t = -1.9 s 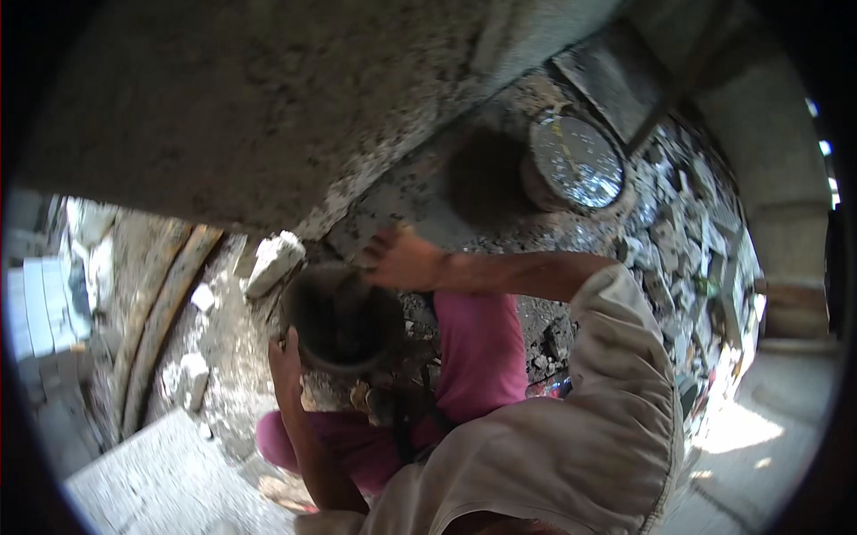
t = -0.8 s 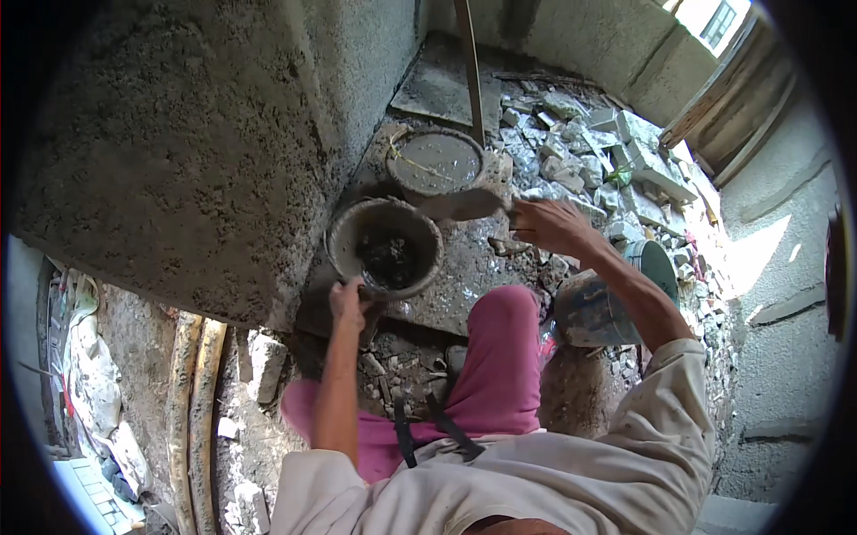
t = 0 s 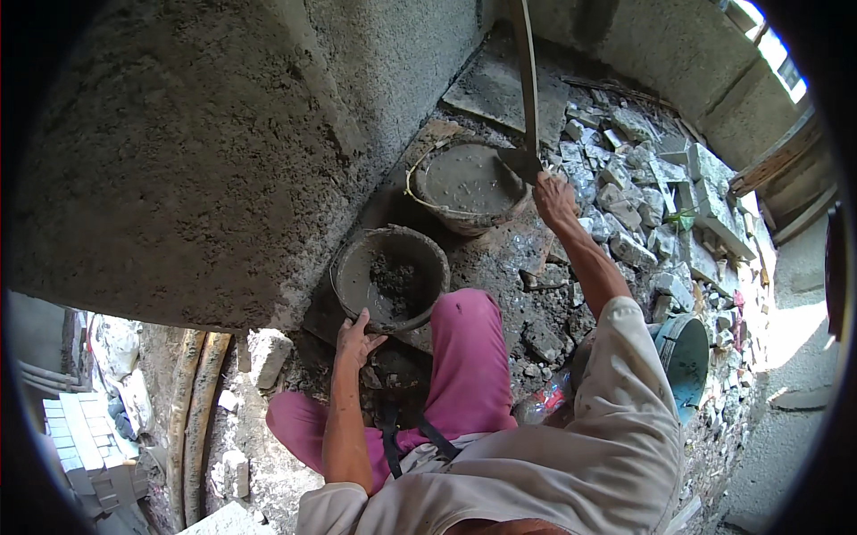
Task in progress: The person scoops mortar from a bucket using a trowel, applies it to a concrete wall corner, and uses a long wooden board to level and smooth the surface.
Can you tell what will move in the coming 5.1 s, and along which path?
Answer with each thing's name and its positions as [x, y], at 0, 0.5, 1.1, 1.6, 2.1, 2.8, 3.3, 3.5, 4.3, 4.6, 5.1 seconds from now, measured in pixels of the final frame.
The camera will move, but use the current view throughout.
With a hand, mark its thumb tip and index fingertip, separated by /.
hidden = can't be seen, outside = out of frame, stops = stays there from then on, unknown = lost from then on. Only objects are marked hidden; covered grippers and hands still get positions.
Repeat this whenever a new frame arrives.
small dark mortar bucket with wire handle: [391, 278] [403, 269] [411, 265] [409, 267] [413, 265] [402, 270] [411, 266] [411, 265] [410, 265] [401, 271] [411, 266]
wooden-handled trowel: [522, 165] [462, 188] [468, 181] [428, 251] [509, 171] [471, 209] [471, 197] [468, 175] [486, 150] [439, 178] [491, 178]
left hand: [365, 310]/[362, 312] [385, 305]/[381, 309] [389, 297]/[386, 303] [389, 296]/[388, 303] [392, 296]/[393, 302] [382, 300]/[382, 309] [391, 298]/[392, 305] [391, 296]/[392, 300] [390, 297]/[389, 303] [382, 303]/[383, 309] [392, 298]/[393, 304]
right hand: [534, 187]/[538, 184] [468, 203]/[475, 207] [484, 198]/[493, 208] [474, 261]/[472, 249] [528, 183]/[532, 184] [474, 208]/[488, 217] [484, 209]/[492, 220] [494, 209]/[501, 207] [522, 155]/[524, 151] [463, 187]/[462, 184] [503, 193]/[512, 194]

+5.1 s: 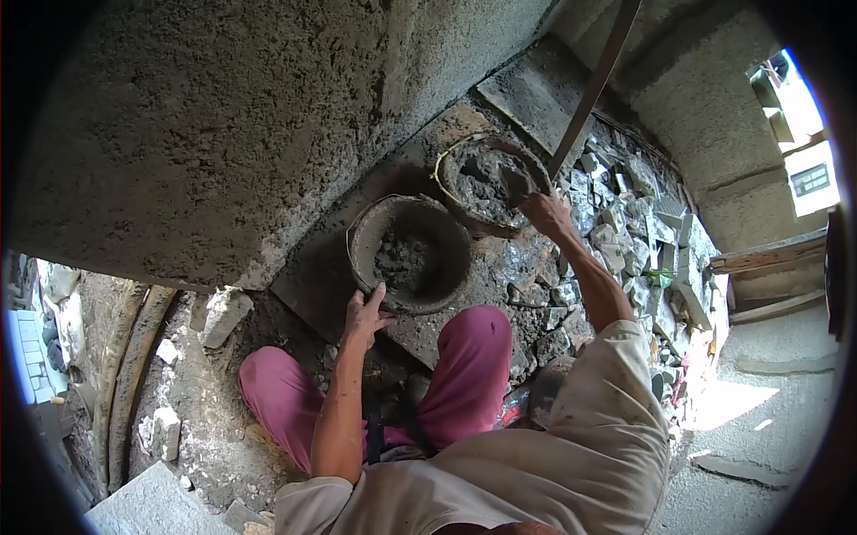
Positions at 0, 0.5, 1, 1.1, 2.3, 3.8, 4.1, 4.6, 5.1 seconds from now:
small dark mortar bucket with wire handle: [410, 254] [406, 255] [410, 255] [409, 255] [389, 284] [374, 294] [383, 297] [395, 294] [397, 298]
wooden-handled trowel: [516, 187] [486, 196] [501, 201] [466, 214] [428, 331] stops
small translucent plastic cup: hidden hidden hidden hidden hidden hidden hidden [651, 391] [596, 289]
left hand: [383, 285]/[379, 289] [381, 286]/[377, 292] [384, 286]/[378, 293] [388, 284]/[381, 290] [346, 307]/[345, 303] [339, 328]/[336, 327] [349, 329]/[343, 327] [360, 321]/[358, 323] [363, 322]/[361, 325]
right hand: [524, 207]/[530, 210] [505, 204]/[506, 218] [527, 242]/[531, 231] [510, 258]/[516, 235] [626, 422]/[645, 412] [570, 406]/[562, 408] [625, 386]/[614, 384] [657, 392]/[657, 381] [601, 301]/[606, 272]

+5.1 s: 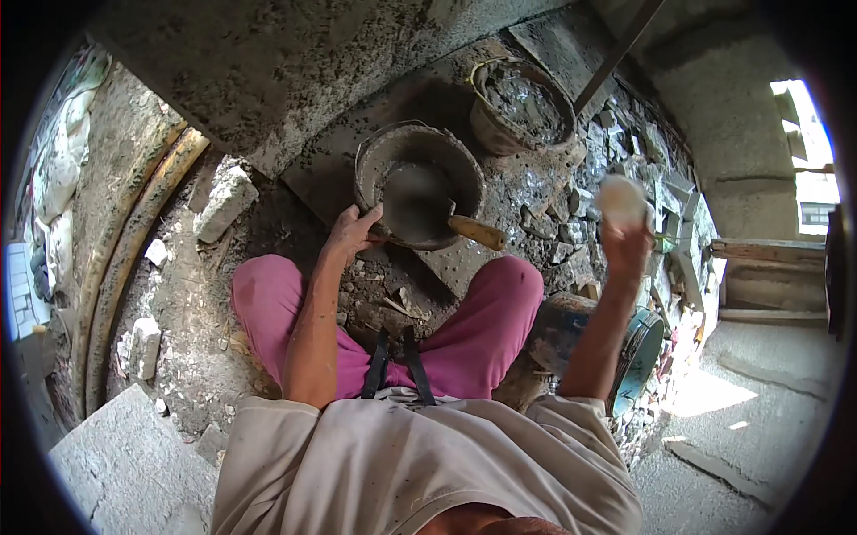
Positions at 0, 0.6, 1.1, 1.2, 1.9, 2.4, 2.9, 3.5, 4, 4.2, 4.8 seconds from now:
small dark mortar bucket with wire handle: [419, 186] [421, 186] [427, 192] [432, 197] [430, 204] [427, 194] [433, 203] [422, 201] stops
wooden-handled trowel: [450, 218] [450, 218] [450, 218] [452, 228] [432, 227] [432, 204] [463, 192] [424, 212] [430, 227] [439, 194] [446, 203]
small translucent plastic cup: [620, 201] [636, 216] hidden hidden hidden hidden hidden hidden hidden hidden hidden
left hand: [381, 204]/[376, 213] [380, 198]/[358, 201] [383, 180]/[372, 169] [396, 178]/[392, 170] [392, 165]/[390, 164] [388, 160]/[389, 164] [391, 167]/[390, 169] [366, 181]/[369, 183] [363, 171]/[362, 176] [360, 170]/[357, 173] [371, 169]/[370, 176]
right hand: [626, 208]/[629, 189] [638, 217]/[660, 216] [524, 255]/[537, 208] [499, 260]/[502, 219] [464, 256]/[455, 242] [458, 234]/[452, 229] [490, 205]/[486, 191] [462, 233]/[452, 236] [454, 253]/[452, 237] [461, 222]/[468, 206] [465, 239]/[467, 225]

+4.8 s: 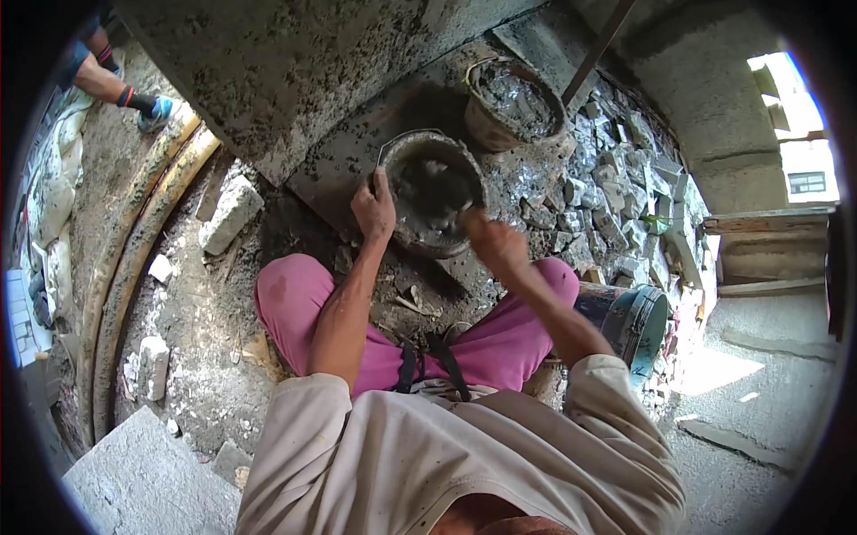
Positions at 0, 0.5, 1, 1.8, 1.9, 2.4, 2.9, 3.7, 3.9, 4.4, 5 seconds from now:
wooden-handled trowel: [454, 198] [447, 163] [454, 172] [446, 211] [435, 223] [434, 221] [442, 227] [448, 193] [438, 242] [485, 205] [521, 162]
left hand: [381, 169]/[379, 176] [398, 165]/[396, 175] [379, 174]/[374, 182] [375, 168]/[372, 180] [368, 172]/[362, 174] [374, 172]/[378, 184] [372, 172]/[375, 181] [386, 169]/[387, 183] [375, 170]/[374, 181] [363, 172]/[365, 178] [384, 205]/[374, 204]
right hand: [474, 231]/[474, 218] [471, 186]/[470, 183] [489, 183]/[481, 171] [462, 238]/[467, 226] [442, 248]/[447, 238] [464, 229]/[461, 243] [456, 238]/[454, 236] [477, 228]/[478, 218] [460, 243]/[462, 227] [518, 241]/[518, 203] [514, 234]/[507, 218]

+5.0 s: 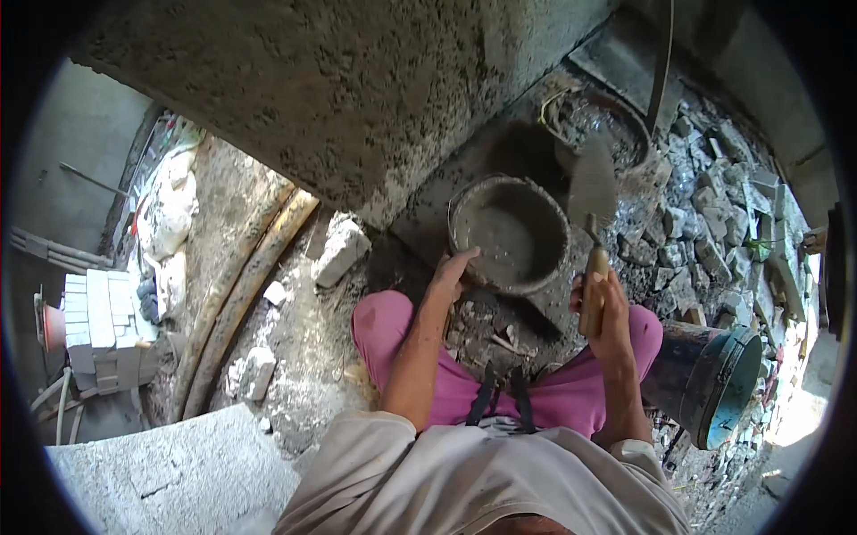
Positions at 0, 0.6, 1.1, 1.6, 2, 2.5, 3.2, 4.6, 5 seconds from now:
small dark mortar bucket with wire handle: [508, 235] [494, 275] [453, 458] [340, 378] [290, 329] [239, 384] [308, 348] [293, 353] [346, 342]
wooden-handled trowel: [592, 203] [580, 306] [522, 483] [333, 430] [530, 386] [186, 73] [334, 374] [329, 376] [376, 349]
left hand: [477, 249]/[471, 247] [454, 299]/[436, 290] [316, 467]/[331, 389] [246, 390]/[265, 350] [236, 354]/[238, 332] [195, 410]/[200, 395] [229, 360]/[240, 332] [211, 370]/[221, 330] [292, 368]/[299, 351]
right hand: [588, 279]/[586, 262] [596, 385]/[613, 365] [516, 529]/[540, 507] outside/[346, 525] [441, 470]/[459, 449] [101, 181]/[127, 184] [323, 451]/[342, 449] [335, 462]/[366, 460] [363, 465]/[372, 448]

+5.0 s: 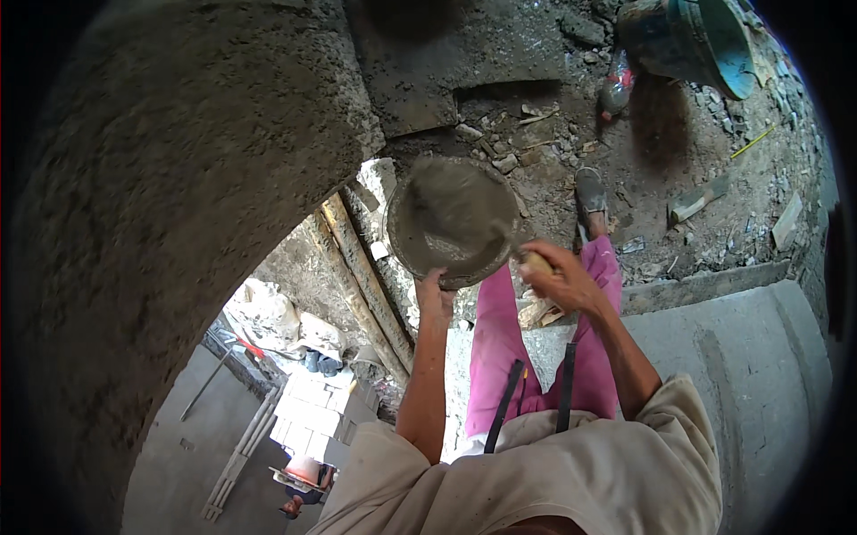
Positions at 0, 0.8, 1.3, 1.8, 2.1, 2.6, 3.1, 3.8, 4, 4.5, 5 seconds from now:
small dark mortar bucket with wire handle: [451, 223] [436, 280] [466, 224] [492, 219] [463, 205] [416, 276] [450, 248] [487, 197] [483, 227] [415, 267] [437, 217]
wooden-handled trowel: [469, 214] [476, 258] [543, 186] [514, 215] [550, 174] [523, 189] [493, 205] [617, 143] [702, 123] [188, 288] [462, 222]
left hand: [443, 270]/[436, 257] [428, 328]/[415, 317] [440, 278]/[425, 262] [454, 266]/[440, 244] [443, 254]/[429, 243] [408, 323]/[401, 317] [424, 305]/[413, 292] [471, 258]/[470, 249] [458, 281]/[448, 268] [397, 325]/[389, 314] [403, 285]/[387, 261]
right hand: [521, 273]/[519, 261] [496, 299]/[505, 282] [575, 257]/[593, 243] [559, 250]/[565, 241] [589, 251]/[580, 242] [288, 265]/[292, 238] [539, 272]/[550, 257] [648, 260]/[636, 247] [636, 192]/[643, 183] [302, 404]/[296, 367] [501, 250]/[512, 245]

